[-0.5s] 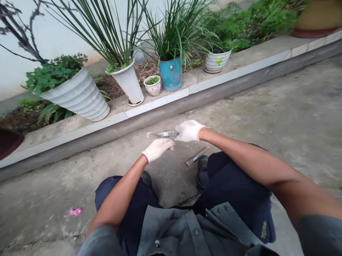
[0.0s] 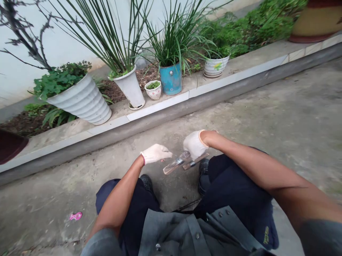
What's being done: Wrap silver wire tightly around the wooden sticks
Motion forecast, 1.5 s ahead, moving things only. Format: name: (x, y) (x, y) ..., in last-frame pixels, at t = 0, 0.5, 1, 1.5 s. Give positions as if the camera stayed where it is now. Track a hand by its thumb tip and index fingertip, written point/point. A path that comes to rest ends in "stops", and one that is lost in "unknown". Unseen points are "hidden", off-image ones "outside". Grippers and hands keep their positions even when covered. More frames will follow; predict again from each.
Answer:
long wooden sticks bundle: (181, 136) (182, 135) (183, 151) (188, 137)
thin silver wire: (176, 158) (168, 140) (172, 153) (173, 145)
left hand: (172, 155)/(166, 161) (171, 147)/(173, 154) (169, 151)/(168, 156) (173, 153)/(171, 158)

